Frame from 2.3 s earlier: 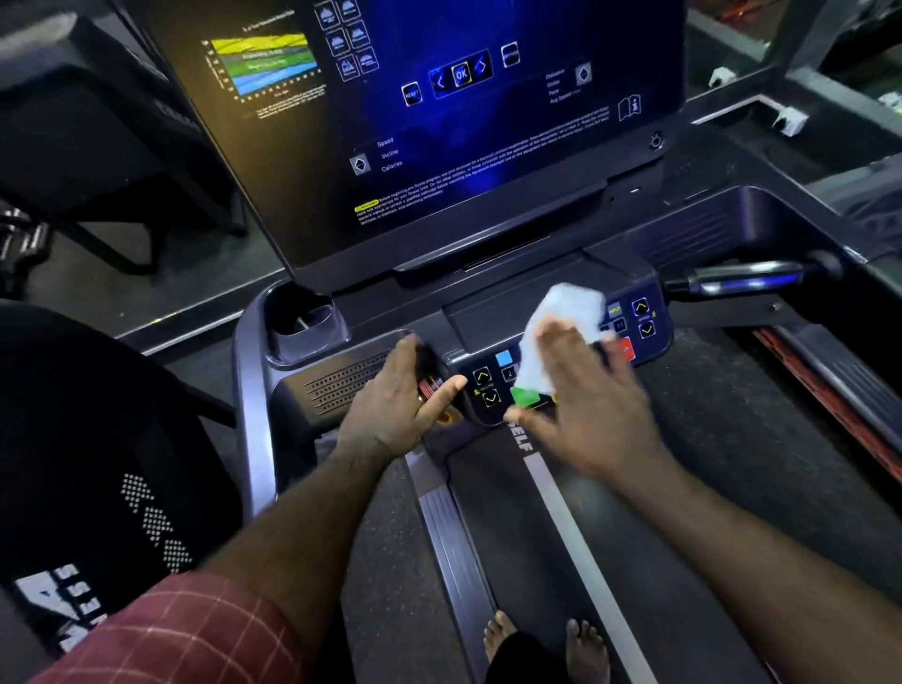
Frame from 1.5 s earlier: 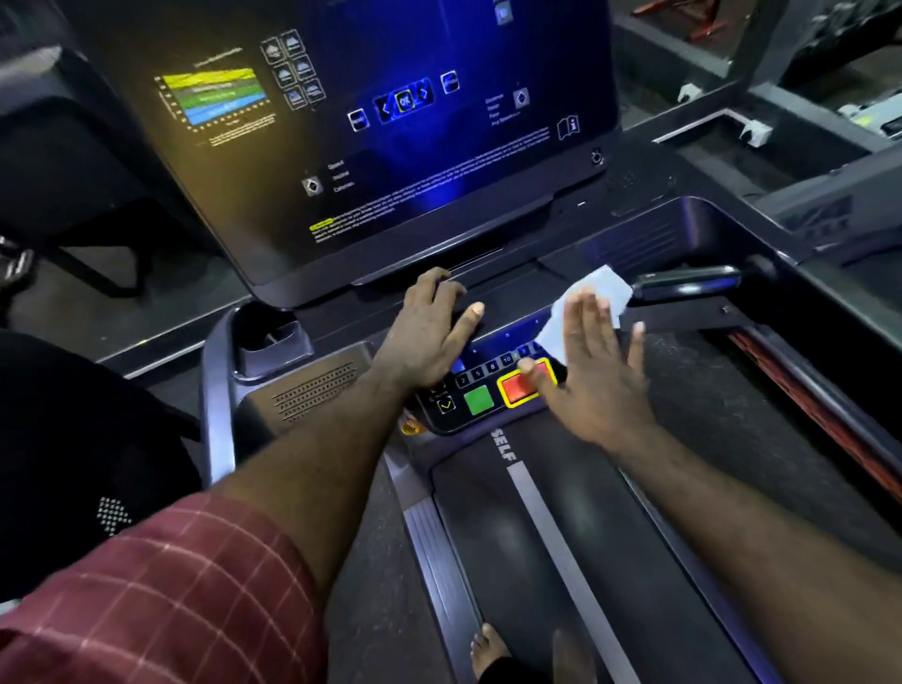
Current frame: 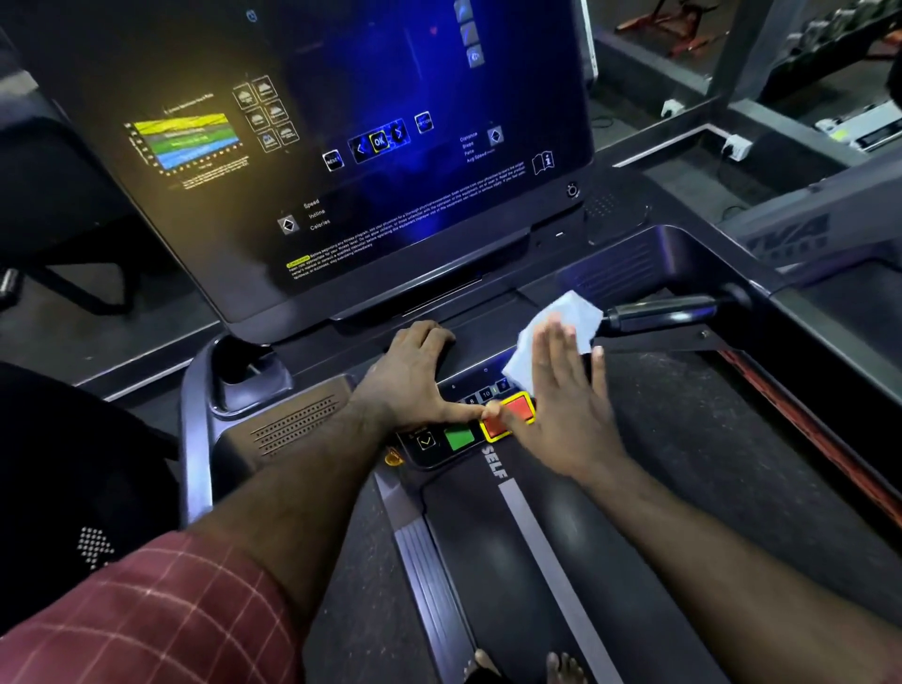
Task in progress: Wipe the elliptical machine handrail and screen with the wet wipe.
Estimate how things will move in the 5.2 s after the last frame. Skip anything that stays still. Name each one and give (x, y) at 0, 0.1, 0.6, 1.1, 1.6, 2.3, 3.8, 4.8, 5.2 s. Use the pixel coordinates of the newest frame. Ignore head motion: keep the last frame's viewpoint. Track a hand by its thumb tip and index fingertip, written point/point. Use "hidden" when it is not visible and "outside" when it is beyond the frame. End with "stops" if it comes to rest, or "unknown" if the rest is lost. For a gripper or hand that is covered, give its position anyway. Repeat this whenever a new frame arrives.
white wet wipe: (554, 337) (543, 378) (572, 400) (552, 366) (462, 434) (561, 358) (519, 332) (397, 363) (435, 310)
left hand: (490, 413)/(453, 335) (489, 415)/(453, 336) (487, 414)/(454, 335) (427, 326)/(429, 329) (406, 320)/(415, 334) (476, 405)/(450, 345) (423, 355)/(400, 385) (379, 312)/(365, 347) (373, 228)/(363, 278)
right hand: (494, 406)/(546, 331) (499, 464)/(535, 379) (529, 467)/(567, 394) (497, 429)/(549, 355) (435, 510)/(457, 426) (508, 419)/(564, 349) (499, 359)/(511, 324) (406, 369)/(406, 369) (420, 300)/(422, 305)

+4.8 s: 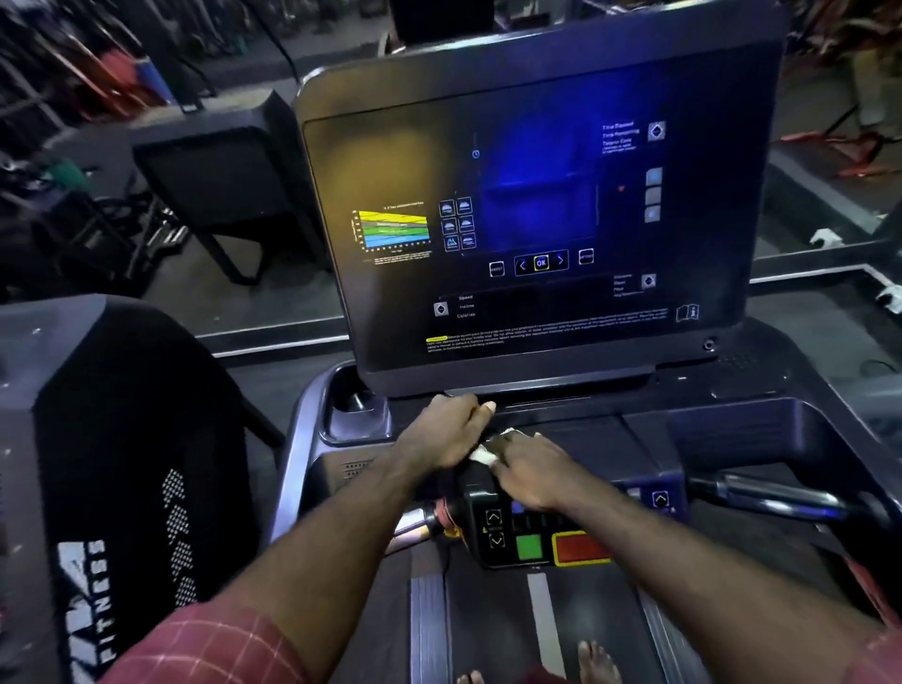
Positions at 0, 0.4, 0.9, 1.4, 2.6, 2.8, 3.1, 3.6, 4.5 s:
white wet wipe: (489, 451) (543, 420) (521, 300) (465, 96) (345, 61) (361, 87) (331, 96) (370, 89) (356, 88)
left hand: (491, 403)/(469, 430) (513, 337)/(489, 374) (490, 229)/(470, 282) (345, 66)/(347, 123) (294, 57)/(340, 93) (292, 57)/(340, 97) (277, 62)/(335, 103) (257, 66)/(328, 104) (277, 48)/(329, 117)
right hand: (497, 462)/(495, 458) (532, 407)/(532, 411) (520, 277)/(516, 283) (478, 55)/(467, 59) (319, 42)/(342, 61) (344, 24)/(347, 48) (329, 77)/(361, 86) (364, 79)/(384, 62) (345, 77)/(380, 59)

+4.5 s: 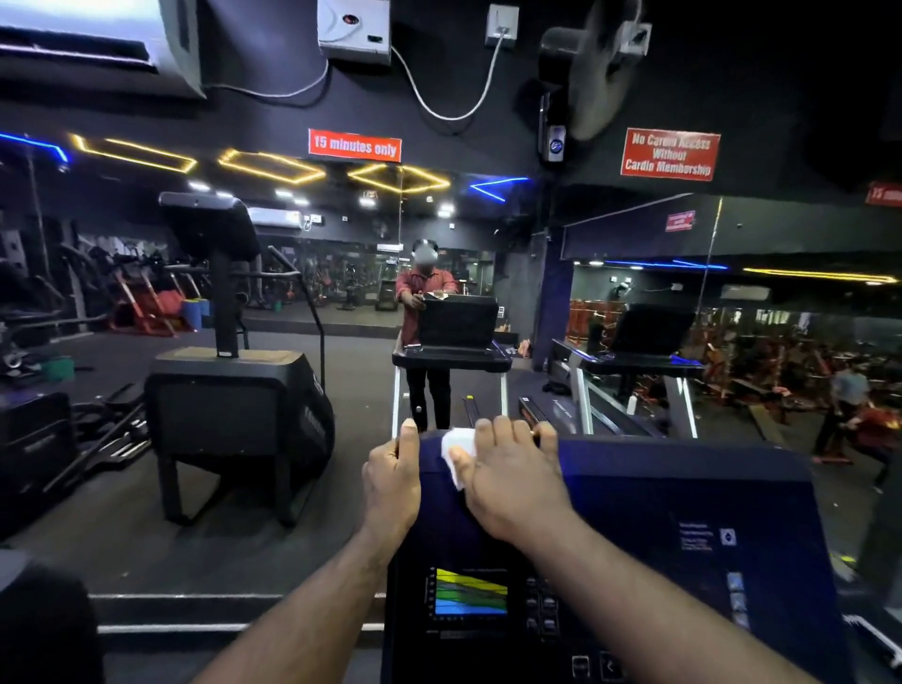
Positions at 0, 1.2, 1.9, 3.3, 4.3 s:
white wet wipe: (459, 453) (595, 454) (661, 460) (794, 568) (810, 621)
left hand: (407, 418)/(419, 462) (549, 420)/(523, 440) (650, 424)/(624, 447) (749, 492)/(683, 443) (759, 497)/(681, 440)
right hand: (459, 449)/(480, 430) (599, 449)/(610, 438) (665, 453)/(666, 431) (781, 601)/(793, 547) (801, 667)/(808, 597)

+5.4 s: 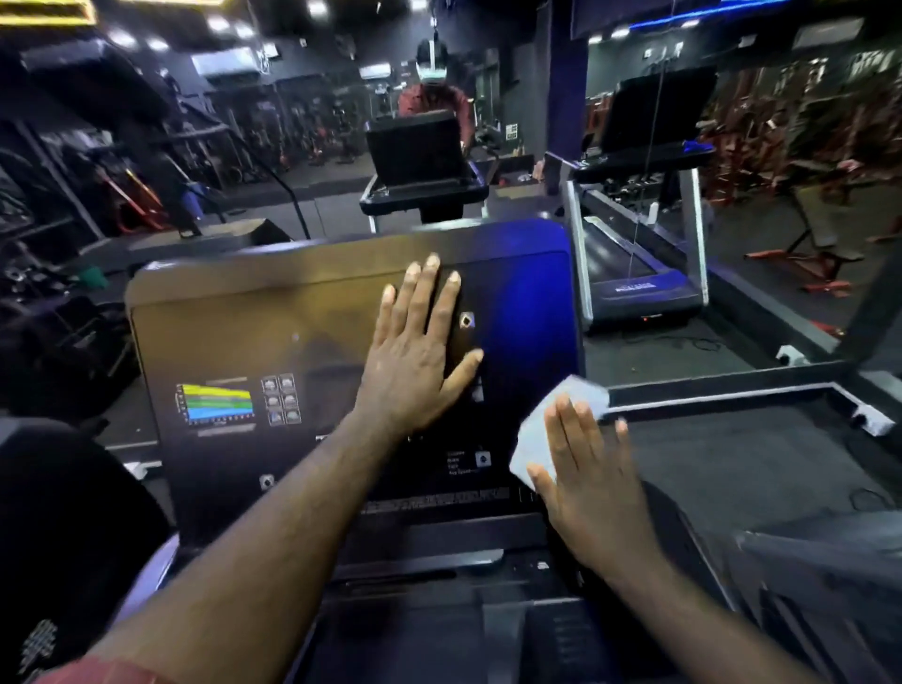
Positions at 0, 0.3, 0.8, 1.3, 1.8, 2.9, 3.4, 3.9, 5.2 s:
white wet wipe: (555, 427) (569, 515) (481, 533) (403, 551) (349, 558) (185, 539) (191, 486) (154, 361) (227, 343)
left hand: (477, 352)/(449, 278) (460, 568)/(455, 540) (395, 676)/(369, 673) (397, 674)/(372, 653) (386, 676)/(363, 656) (162, 535)/(179, 533) (149, 435)/(195, 450) (141, 382)/(211, 382) (157, 276)/(164, 251)
right hand: (544, 472)/(559, 414) (566, 565)/(564, 502) (504, 581)/(466, 525) (424, 619)/(386, 544) (367, 634)/(328, 555) (190, 577)/(170, 528) (197, 522)/(174, 477) (166, 398)/(145, 340) (233, 380)/(218, 325)

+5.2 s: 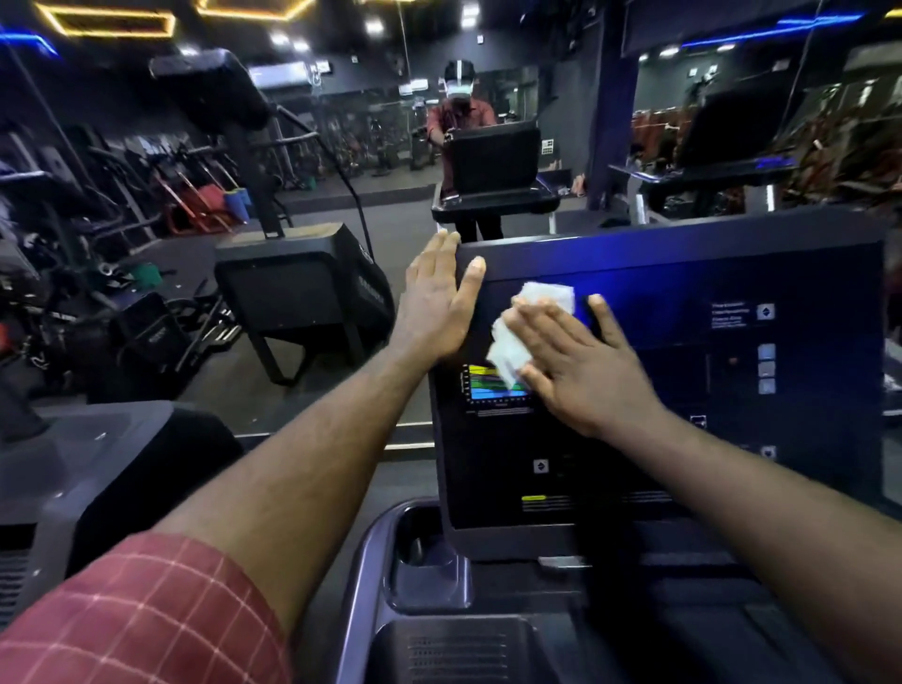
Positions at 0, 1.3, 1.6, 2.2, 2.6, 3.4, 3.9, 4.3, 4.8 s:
white wet wipe: (527, 329) (724, 312) (727, 296) (812, 334) (795, 330) (838, 300) (818, 345) (827, 378) (806, 385)
left hand: (472, 261)/(452, 240) (691, 240)/(639, 231) (740, 238)/(678, 227) (793, 251)/(722, 213) (782, 260)/(733, 207) (763, 305)/(753, 225) (774, 308)/(756, 228) (772, 317)/(757, 233) (770, 325)/(756, 235)
right hand: (530, 364)/(521, 310) (712, 351)/(726, 289) (711, 338)/(726, 277) (785, 368)/(812, 308) (766, 373)/(799, 307) (793, 334)/(849, 274) (776, 371)/(834, 322) (781, 387)/(856, 361) (755, 388)/(833, 364)

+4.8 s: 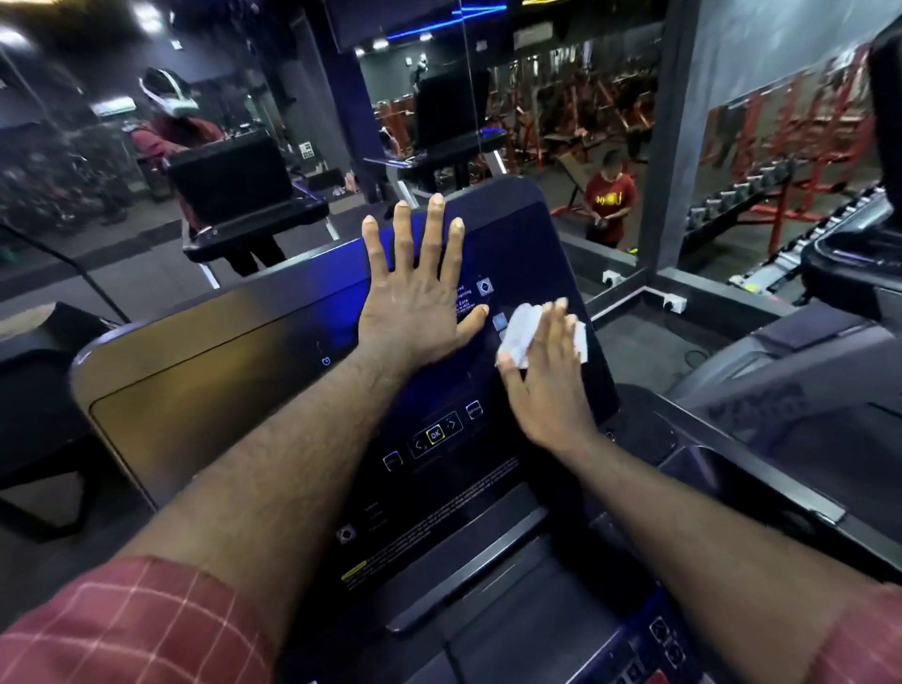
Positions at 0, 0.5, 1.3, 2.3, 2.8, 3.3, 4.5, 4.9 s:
white wet wipe: (538, 337) (541, 384) (516, 371) (364, 385) (332, 372) (275, 355) (319, 453) (315, 540)
left hand: (488, 300)/(447, 219) (487, 326)/(487, 259) (384, 356)/(358, 285) (276, 348)/(221, 283) (235, 353)/(218, 291) (70, 359)/(99, 340) (141, 476)/(187, 477) (142, 478)/(188, 479)
right hand: (505, 355)/(549, 311) (509, 398)/(551, 356) (475, 394)/(525, 351) (344, 434)/(349, 354) (321, 423)/(314, 342) (246, 403)/(257, 322) (307, 511)/(310, 420) (320, 595)/(298, 508)

